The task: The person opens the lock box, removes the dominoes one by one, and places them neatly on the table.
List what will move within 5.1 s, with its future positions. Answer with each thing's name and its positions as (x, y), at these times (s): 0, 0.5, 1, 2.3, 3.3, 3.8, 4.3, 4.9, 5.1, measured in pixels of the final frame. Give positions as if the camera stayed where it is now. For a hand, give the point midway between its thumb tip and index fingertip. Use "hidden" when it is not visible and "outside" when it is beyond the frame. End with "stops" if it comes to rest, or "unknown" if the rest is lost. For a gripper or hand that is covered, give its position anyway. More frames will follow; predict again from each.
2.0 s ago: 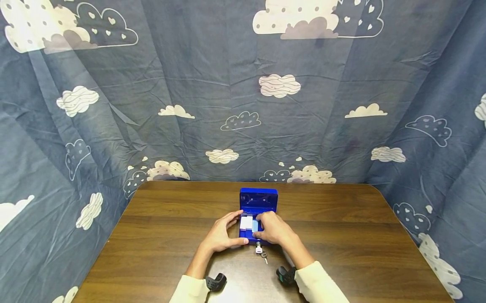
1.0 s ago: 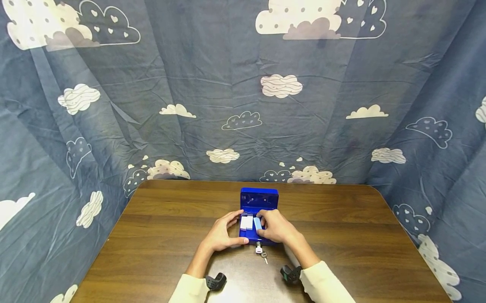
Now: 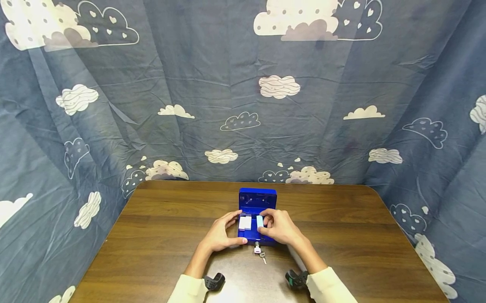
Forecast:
light blue domino: (260, 221) (263, 221) (268, 222) (285, 224) (289, 228) stops
right hand: (266, 222) (269, 222) (273, 222) (291, 225) (295, 228) (296, 229) (296, 229) (291, 221) (287, 220)

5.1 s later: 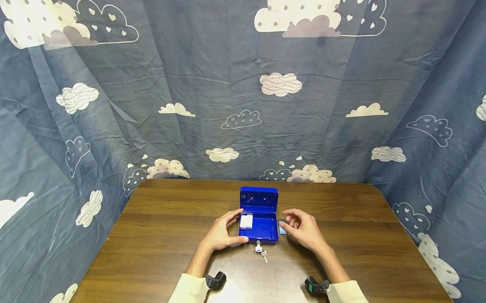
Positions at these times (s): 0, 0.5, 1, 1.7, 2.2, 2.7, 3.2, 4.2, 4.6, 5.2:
right hand: (288, 219) (275, 218) (265, 220) (260, 220) (259, 222) stops

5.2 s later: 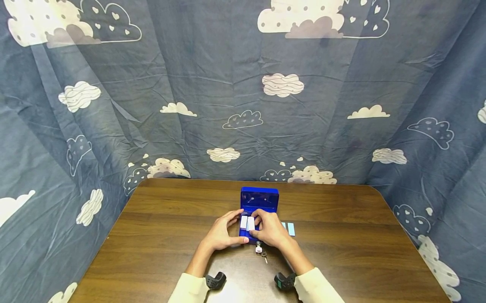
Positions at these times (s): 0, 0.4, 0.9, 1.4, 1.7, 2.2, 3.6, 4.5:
pale pink domino: (251, 223) (253, 222) (258, 222) (262, 221) (266, 221) (275, 220) (296, 225) (301, 228)
right hand: (258, 224) (260, 223) (264, 223) (269, 222) (273, 223) (282, 221) (302, 227) (308, 229)

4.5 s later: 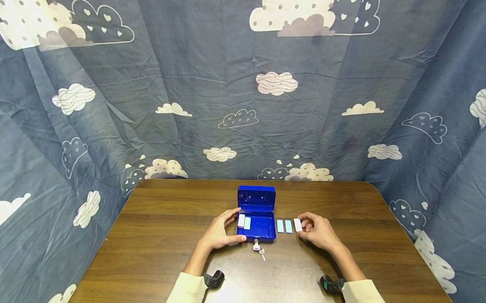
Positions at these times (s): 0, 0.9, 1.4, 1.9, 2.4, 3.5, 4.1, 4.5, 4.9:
right hand: (305, 226) (303, 227) (303, 222) (293, 217) (280, 215) (264, 218) (258, 218) (256, 219) (254, 222)

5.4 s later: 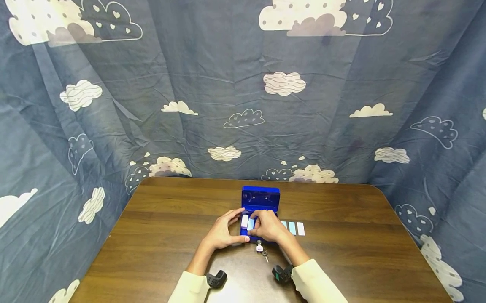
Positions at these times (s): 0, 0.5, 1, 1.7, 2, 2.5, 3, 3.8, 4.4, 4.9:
light blue domino: (251, 224) (251, 224) (251, 223) (259, 219) (263, 220) (273, 218) (287, 217) (302, 218) (311, 221) (312, 226)
right hand: (256, 224) (257, 225) (257, 225) (265, 219) (268, 219) (278, 218) (292, 218) (308, 219) (316, 221) (317, 226)

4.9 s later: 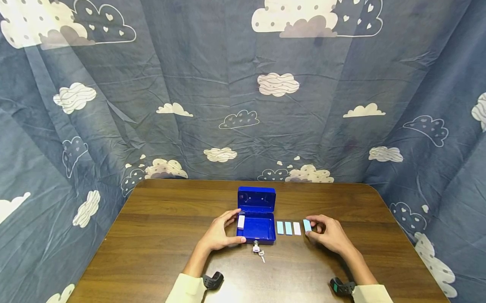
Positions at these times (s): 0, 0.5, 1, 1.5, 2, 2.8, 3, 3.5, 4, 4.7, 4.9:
right hand: (312, 225) (311, 227) (312, 226) (312, 224) (302, 219) (279, 213) (274, 213) (267, 214) (258, 216) (250, 219) (249, 221)

